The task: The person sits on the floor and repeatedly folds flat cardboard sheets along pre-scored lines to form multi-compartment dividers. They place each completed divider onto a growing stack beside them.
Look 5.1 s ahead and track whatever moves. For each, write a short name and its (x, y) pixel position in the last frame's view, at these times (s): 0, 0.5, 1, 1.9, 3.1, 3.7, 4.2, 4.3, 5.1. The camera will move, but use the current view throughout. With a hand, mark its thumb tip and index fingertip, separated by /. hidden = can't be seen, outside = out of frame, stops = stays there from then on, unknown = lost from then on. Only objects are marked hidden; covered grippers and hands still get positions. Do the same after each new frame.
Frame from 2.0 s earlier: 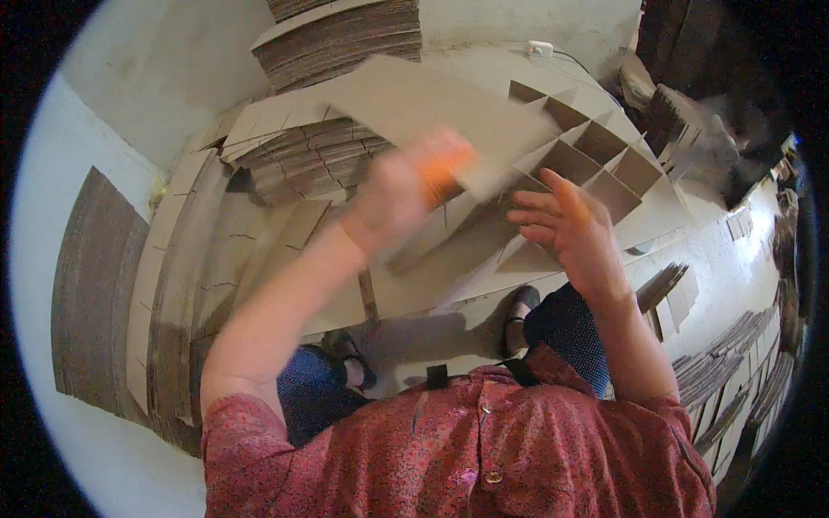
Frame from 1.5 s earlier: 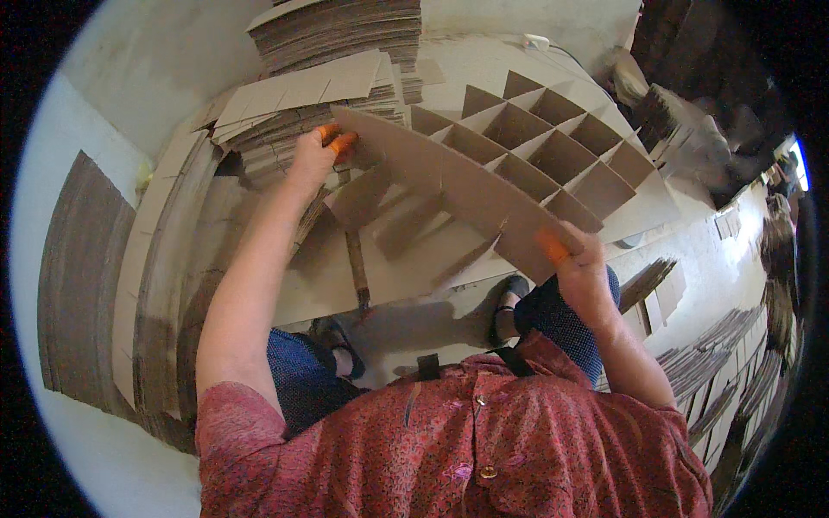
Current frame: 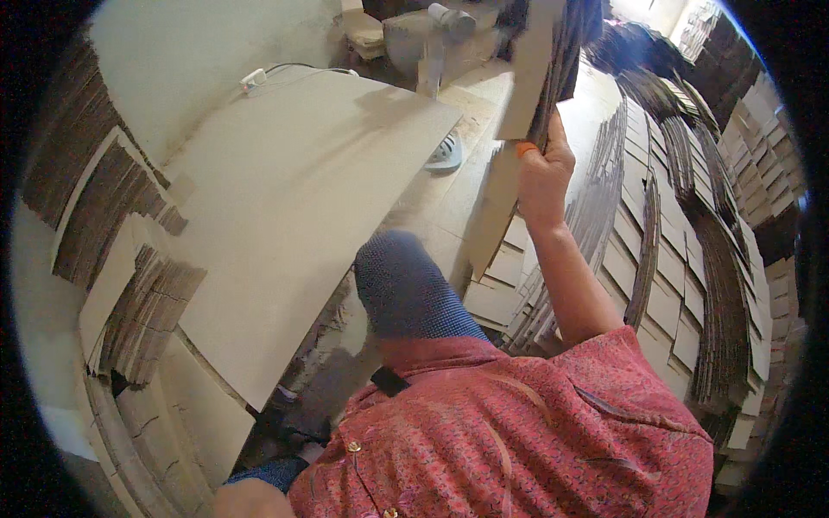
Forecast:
cardboard grid divider: (534, 97) (513, 215) (505, 210) (490, 215) stops
short slotted cardboard strip: (110, 285) (110, 285) (110, 285) (99, 273) (220, 308) (220, 339) (220, 330) (226, 317) (210, 332)
long slotted cardboard strip: hidden hidden hidden hidden (188, 447) (275, 455) (283, 446) (287, 435) (289, 435)
long slotted cardboard strip: hidden hidden hidden hidden hidden hidden (190, 444) (187, 445) (255, 448)
right hand: (528, 149)/(543, 108) (502, 242)/(510, 235) (495, 254)/(504, 248) (392, 230)/(383, 221) (320, 310)/(320, 306) (301, 320)/(291, 319) (257, 340)/(231, 308) (253, 317)/(232, 293) (263, 320)/(234, 313)

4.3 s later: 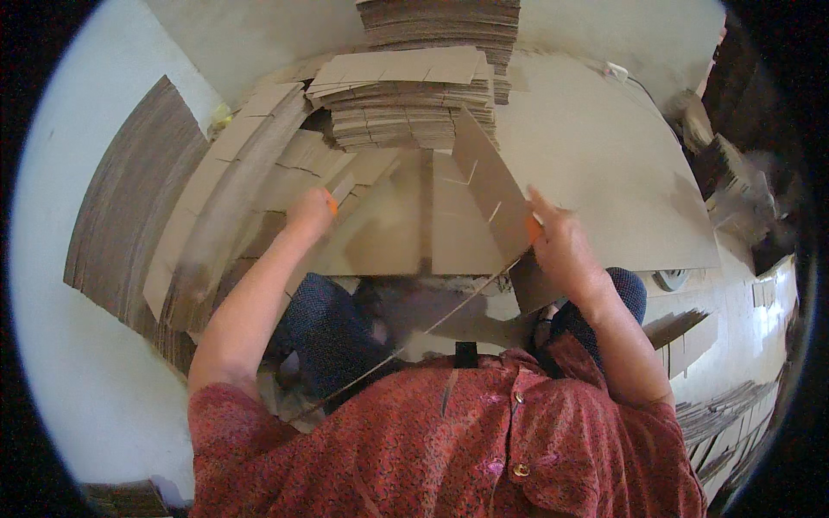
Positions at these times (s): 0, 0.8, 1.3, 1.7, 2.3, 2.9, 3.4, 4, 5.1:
short slotted cardboard strip: (499, 201) (491, 196) (494, 223) (494, 221) (500, 216) (493, 185) (518, 176) (558, 196) hidden
long slotted cardboard strip: (440, 321) (479, 322) (488, 314) (472, 323) (476, 330) (486, 311) (520, 296) (527, 295) (590, 239)
long slotted cardboard strip: (311, 233) (400, 300) (412, 307) (420, 290) (436, 301) (451, 278) (483, 263) (486, 259) (542, 218)
long slotted cardboard strip: hidden (325, 222) (325, 222) (317, 223) (316, 226) (361, 288) (398, 259) (437, 236) (510, 202)
short slotted cardboard strip: (395, 67) (395, 67) (395, 67) (395, 67) (395, 67) (395, 67) (395, 67) (395, 67) (608, 126)
left hand: (334, 206)/(328, 207) (450, 238)/(454, 230) (462, 233)/(469, 222) (346, 222)/(329, 208) (339, 227)/(327, 225) (419, 184)/(410, 190) (442, 184)/(434, 192) (471, 146)/(459, 140) (516, 198)/(513, 181)
right hand: (531, 226)/(532, 194) (550, 239)/(537, 210) (544, 244)/(529, 223) (540, 243)/(527, 217) (552, 261)/(540, 227) (562, 258)/(550, 217) (578, 257)/(568, 216) (598, 223)/(588, 195) (679, 201)/(675, 186)

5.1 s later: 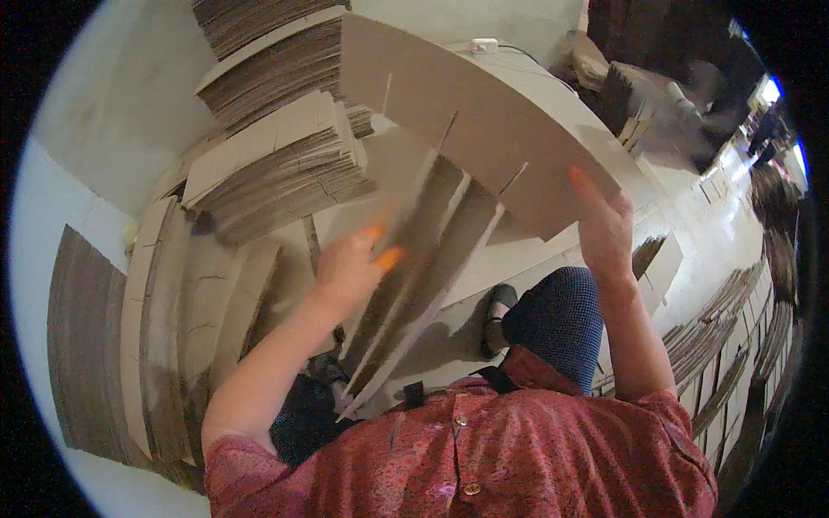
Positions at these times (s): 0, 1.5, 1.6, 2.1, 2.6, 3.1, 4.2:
long slotted cardboard strip: (389, 253) (349, 250) (349, 249) (351, 250) (304, 235) stops
short slotted cardboard strip: (479, 117) (463, 167) (463, 162) (470, 166) (473, 197) (469, 197) (469, 205)
left hand: (392, 248)/(386, 229) (311, 276)/(305, 263) (309, 276)/(304, 264) (308, 276)/(305, 263) (321, 272)/(315, 251) (425, 242)/(413, 237) (368, 179)/(356, 176)
right hand: (576, 179)/(567, 161) (582, 222)/(575, 211) (581, 222)/(574, 210) (584, 220)/(578, 209) (562, 245)/(559, 238) (551, 257)/(549, 249) (545, 254)/(524, 212)

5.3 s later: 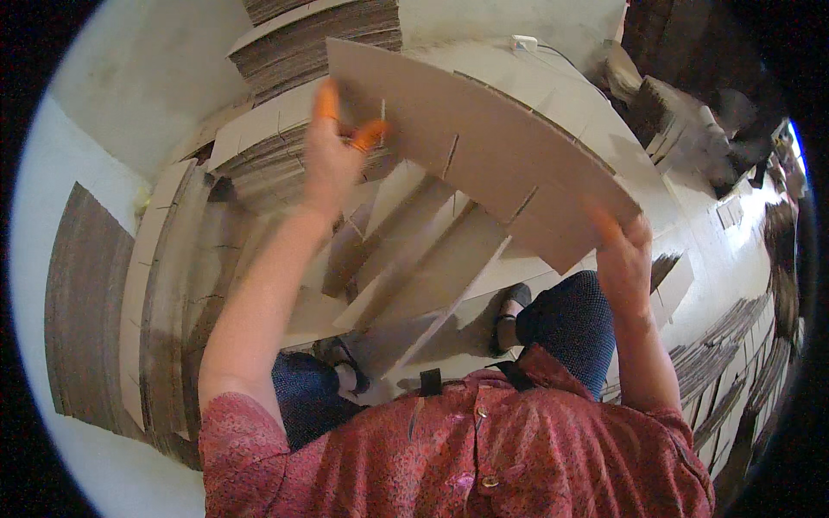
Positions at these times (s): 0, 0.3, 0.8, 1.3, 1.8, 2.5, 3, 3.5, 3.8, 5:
short slotted cardboard strip: (473, 149) (469, 172) (464, 198) (458, 195) (469, 216) (481, 184) (476, 183) (470, 182) (470, 182) hidden
short slotted cardboard strip: (266, 123) (266, 123) (266, 123) (266, 123) (266, 123) (279, 124) (333, 205) (323, 254) (376, 257) hidden
left hand: (384, 124)/(363, 99) (362, 112)/(359, 104) (379, 157)/(363, 146) (432, 238)/(420, 225) (394, 202)/(378, 201) (329, 125)/(326, 120) (425, 244)/(434, 214) (327, 161)/(321, 142) (337, 183)/(336, 174) (458, 277)/(470, 267)
right hand: (589, 211)/(583, 191) (564, 254)/(560, 244) (549, 260)/(564, 206) (548, 273)/(528, 228) (551, 280)/(524, 236) (546, 223)/(533, 189) (516, 193)/(504, 191) (532, 258)/(532, 250) (514, 275)/(512, 268) (601, 267)/(618, 229)

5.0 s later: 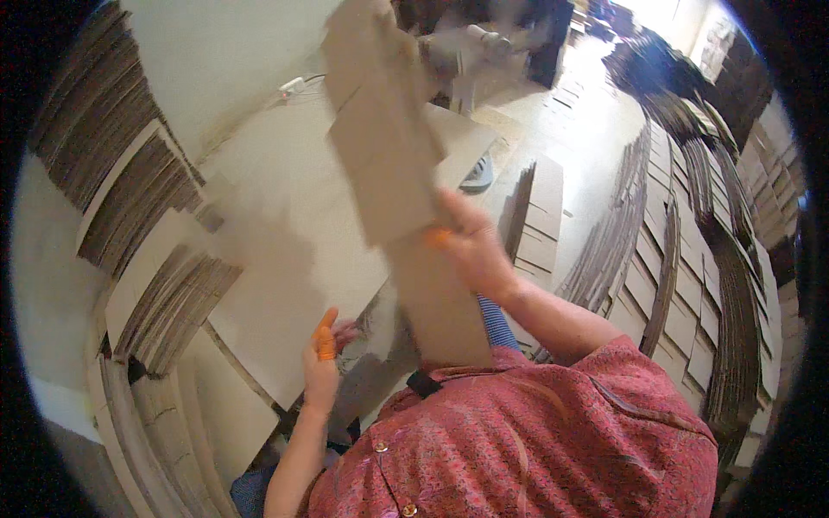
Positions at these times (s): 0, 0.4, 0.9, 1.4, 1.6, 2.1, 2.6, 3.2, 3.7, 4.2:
cardboard grid divider: (395, 175) (579, 139) (521, 216) stops
short slotted cardboard strip: (145, 265) (145, 265) (145, 265) (137, 271) (143, 276) (268, 300) (234, 328) (213, 325) (236, 341) (202, 326)
long slotted cardboard strip: hidden hidden hidden hidden hidden (199, 440) (200, 436) (284, 451) (294, 439) (295, 456)
long slotted cardboard strip: hidden hidden hidden hidden hidden hidden hidden (182, 425) (195, 430) (241, 482)
left hand: (322, 329)/(334, 310) (245, 338)/(244, 324) (167, 269)/(141, 250) (152, 258)/(153, 253) (193, 276)/(196, 259) (212, 436)/(201, 439) (191, 423)/(189, 425) (257, 373)/(249, 363) (218, 398)/(207, 399) (193, 382)/(193, 379)
right hand: (434, 234)/(426, 190) (555, 193)/(562, 165) (509, 259)/(521, 250) (424, 220)/(420, 199) (339, 264)/(327, 254) (341, 309)/(339, 303) (317, 339)/(314, 337) (288, 328)/(291, 326) (275, 337)/(252, 301) (274, 333)/(251, 328)

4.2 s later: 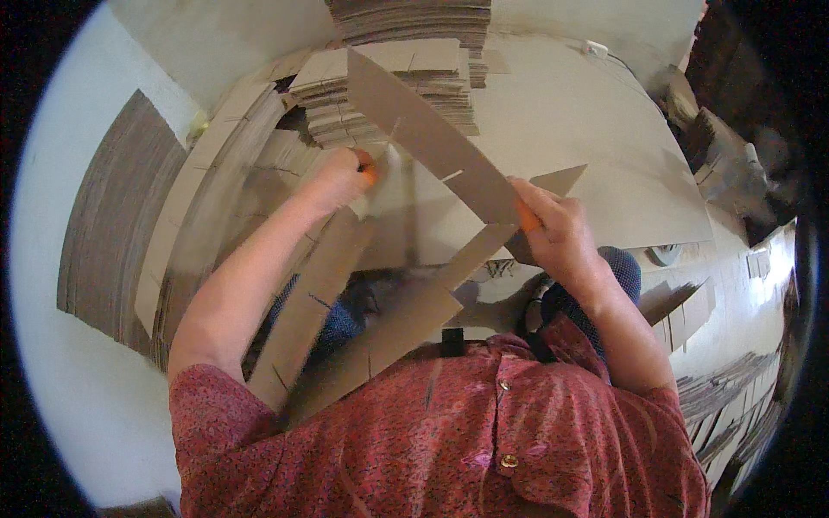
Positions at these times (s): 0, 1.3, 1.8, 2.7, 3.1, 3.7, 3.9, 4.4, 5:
short slotted cardboard strip: (440, 145) (482, 200) (477, 185) (558, 137) (582, 123) (614, 144) (625, 152) (657, 179) (657, 179)
long slotted cardboard strip: (421, 308) (449, 329) (458, 324) (504, 249) (504, 231) (525, 227) stops
long slotted cardboard strip: (317, 285) (407, 301) (411, 298) (490, 223) (506, 196) (530, 190) stops
long slotted cardboard strip: hidden (296, 222) (305, 224) (456, 208) (481, 183) (470, 188) (461, 183) (438, 185) (428, 185)
short slotted cardboard strip: (389, 58) (389, 58) (389, 58) (389, 58) (381, 60) (591, 87) (598, 103) (568, 121) (572, 132)
left hand: (370, 177)/(369, 175) (325, 203)/(304, 216) (324, 181)/(311, 184) (426, 83)/(413, 54) (420, 65)/(417, 62) (488, 180)/(478, 165) (440, 196)/(436, 192) (411, 197)/(410, 190) (400, 187)/(396, 181)
right hand: (523, 206)/(511, 184) (525, 230)/(512, 192) (538, 238)/(524, 198) (586, 160)/(574, 134) (597, 126)/(602, 105) (659, 172)/(654, 155) (662, 210)/(657, 200) (644, 202)/(640, 195) (645, 209)/(641, 201)

